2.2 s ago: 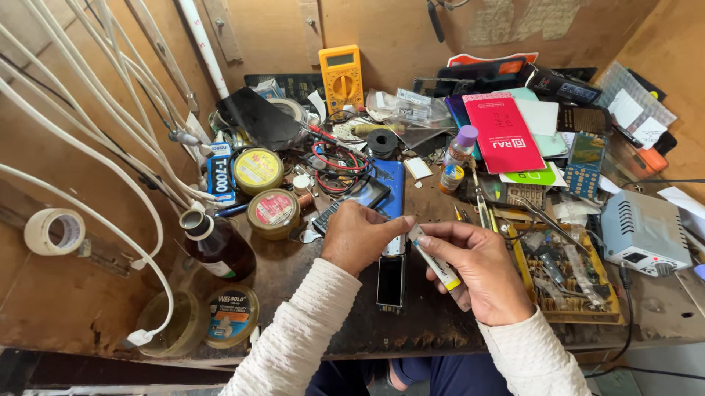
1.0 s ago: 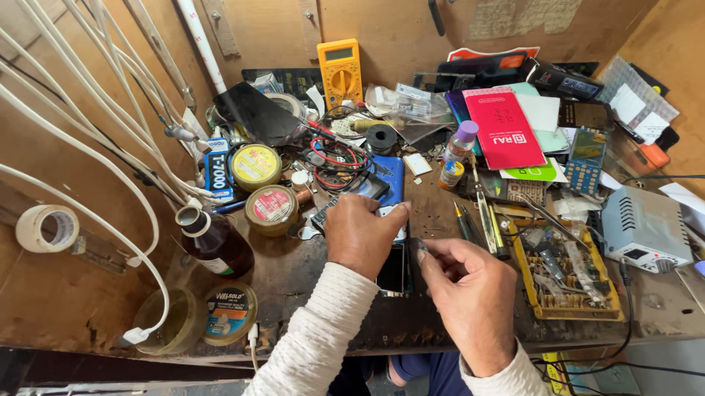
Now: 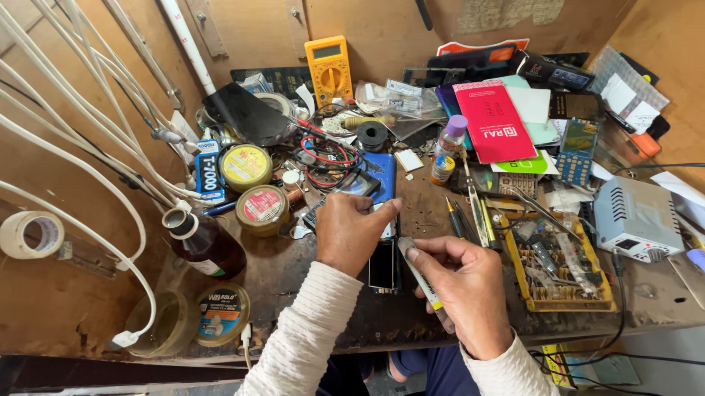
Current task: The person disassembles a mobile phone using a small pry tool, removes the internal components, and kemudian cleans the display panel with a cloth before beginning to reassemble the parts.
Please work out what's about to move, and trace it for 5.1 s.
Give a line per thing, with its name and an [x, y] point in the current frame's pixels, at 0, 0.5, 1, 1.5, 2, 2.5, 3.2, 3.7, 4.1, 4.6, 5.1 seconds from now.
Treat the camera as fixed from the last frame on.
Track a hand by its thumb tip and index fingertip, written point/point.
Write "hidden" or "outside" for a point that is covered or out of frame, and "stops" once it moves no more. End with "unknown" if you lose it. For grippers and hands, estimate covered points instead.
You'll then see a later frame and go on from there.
flat metal pry blade with yellow label: [426, 286] [410, 264] [409, 262] [424, 277] [426, 274] [426, 272] [466, 252] [496, 237] stops
phone circuit board with screen and white keypad sheet: [384, 251] [390, 251] [392, 251] [388, 251] [384, 251] [384, 251] [388, 251] [389, 251] [381, 254] [372, 252] [365, 247]
left hand: [398, 203]/[371, 215] [399, 202]/[367, 204] [402, 205]/[368, 203] [401, 205]/[368, 206] [400, 202]/[371, 205] [400, 203]/[377, 225] [406, 204]/[381, 220] [403, 205]/[383, 220] [398, 200]/[384, 220] [379, 190]/[376, 211] [370, 217]/[373, 209]
right hand: [411, 251]/[410, 246] [415, 243]/[418, 235] [416, 240]/[418, 229] [411, 241]/[410, 237] [411, 243]/[409, 237] [413, 242]/[409, 235] [460, 219]/[469, 210] [406, 247]/[398, 256] stops

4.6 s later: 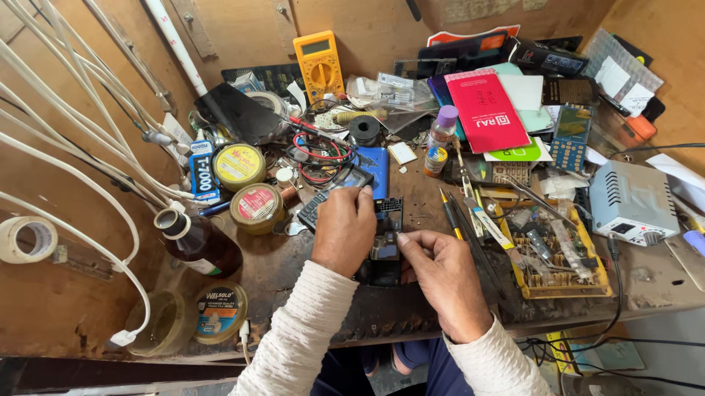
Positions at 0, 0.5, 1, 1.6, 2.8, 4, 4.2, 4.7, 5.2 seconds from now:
phone circuit board with screen and white keypad sheet: [363, 247] [358, 242] [335, 234] [361, 230] [377, 233] [376, 247] stops
black phone back housing with blue sticker: [386, 244] [384, 246] [387, 245] [499, 204] [508, 202] stops
left hand: [368, 185]/[366, 206] [362, 212]/[364, 204] [337, 199]/[343, 190] [359, 201]/[364, 188] [367, 202]/[373, 184] [367, 246]/[373, 236] stops
right hand: [401, 238]/[391, 246] [399, 239]/[389, 246] [403, 240]/[393, 248] [520, 195]/[523, 196] [402, 245]/[399, 233] [399, 257]/[397, 245] [403, 252]/[398, 244] [401, 257]/[397, 246] [403, 265]/[398, 246]

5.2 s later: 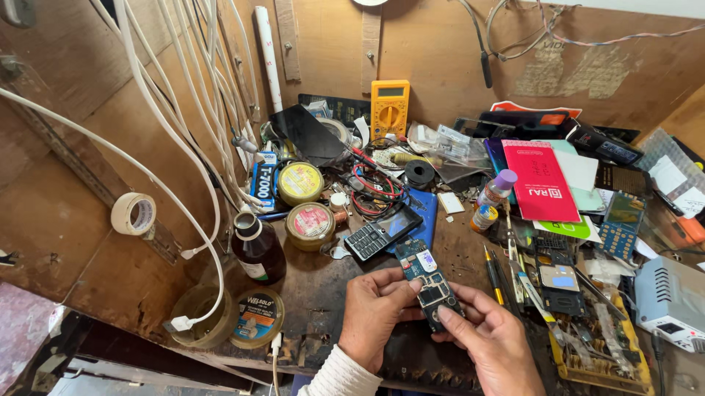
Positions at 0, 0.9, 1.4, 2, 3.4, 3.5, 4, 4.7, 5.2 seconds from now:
phone circuit board with screen and white keypad sheet: [428, 286] [402, 319] [401, 296] [403, 278] [404, 275] [404, 275] [397, 277] stops
thin red rubber band: hidden hidden hidden hidden hidden hidden hidden [347, 165] [383, 201]
left hand: [417, 283]/[422, 274] [404, 297]/[404, 309] [401, 281]/[402, 271] [408, 294]/[399, 253] [415, 292]/[393, 245] [415, 290]/[393, 247] [303, 188]/[307, 175] [327, 176]/[330, 165] [392, 196]/[401, 201]
right hand: [448, 310]/[443, 289] [445, 325]/[441, 315] [443, 281]/[443, 266] [432, 269]/[433, 258] [331, 180]/[336, 175] [334, 179]/[334, 175] [333, 180]/[337, 174] [353, 165]/[360, 164] [408, 199]/[407, 199]

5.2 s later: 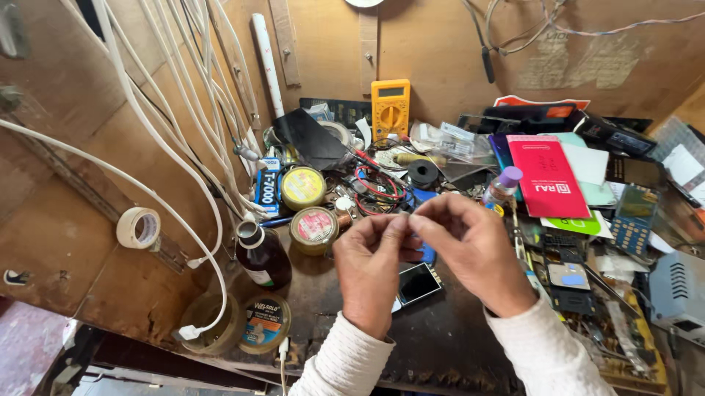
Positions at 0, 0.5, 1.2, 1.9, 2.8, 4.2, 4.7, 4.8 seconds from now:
phone circuit board with screen and white keypad sheet: [408, 288] [408, 288] [411, 293] [415, 297] [436, 314] [435, 300] [436, 277] [434, 274]
thin red rubber band: [391, 220] [439, 269] [469, 286] [479, 303] [471, 311] [460, 291] [437, 242] [434, 241]
left hand: [400, 217]/[408, 222] [427, 248]/[431, 254] [440, 282]/[442, 290] [425, 316]/[411, 268] [451, 341]/[450, 280] [452, 316]/[424, 261] [414, 254]/[439, 255] [411, 252]/[441, 251]
right hand: [415, 222]/[415, 220] [454, 259]/[444, 261] [522, 288]/[514, 310] [476, 310]/[474, 280] [460, 337]/[457, 282] [493, 314]/[511, 289] [488, 318]/[484, 309] [474, 315]/[469, 305]

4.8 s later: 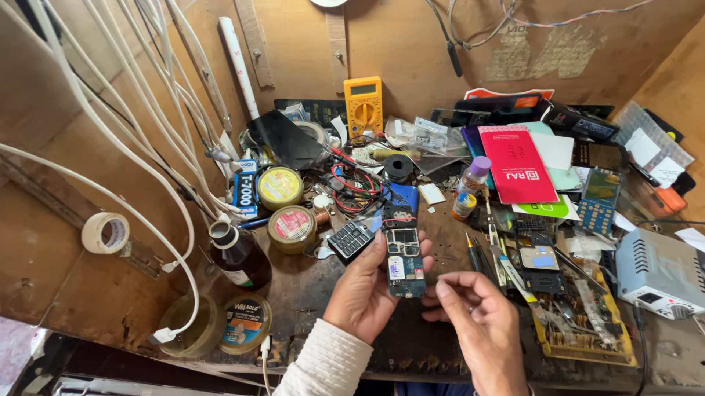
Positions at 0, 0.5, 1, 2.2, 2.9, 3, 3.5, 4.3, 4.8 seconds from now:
phone circuit board with screen and white keypad sheet: [403, 252] [407, 256] [413, 264] [410, 268] [401, 294] [404, 295] [405, 298] stops
thin red rubber band: [400, 219] [402, 225] [409, 233] [406, 297] [400, 324] [402, 324] [404, 328] stops
left hand: [379, 231]/[408, 228] [382, 238]/[406, 232] [389, 247]/[412, 247] [408, 264]/[409, 258] [398, 281]/[401, 269] [400, 284]/[400, 269] [402, 285]/[402, 270] stops
right hand: [442, 287]/[438, 279] [435, 276]/[426, 280] [432, 281]/[423, 285] [462, 267]/[445, 280] [429, 277]/[427, 273] [431, 271]/[431, 261] [417, 274]/[424, 255] [414, 273]/[420, 268] [416, 274]/[419, 262]

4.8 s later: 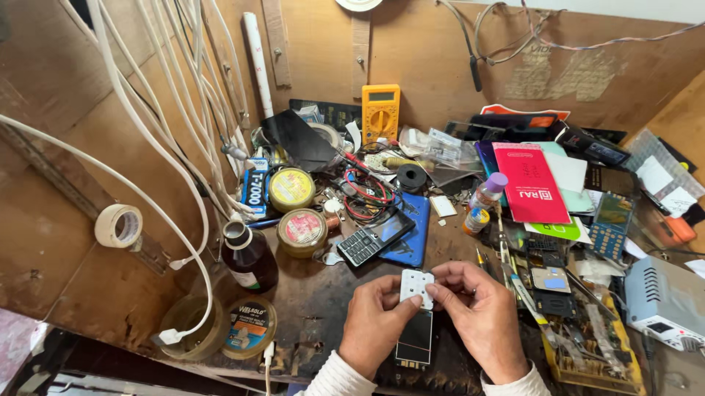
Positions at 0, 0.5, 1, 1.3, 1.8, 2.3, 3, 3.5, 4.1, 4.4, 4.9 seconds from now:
right hand: [431, 287]/[434, 275] [426, 285]/[431, 279] [426, 284]/[428, 281] [427, 282]/[431, 280] [428, 280]/[433, 278] [430, 281]/[434, 279] [424, 287]/[432, 267] [427, 282]/[437, 274] [444, 276]/[442, 261] [428, 293]/[432, 280] [423, 283]/[433, 284]

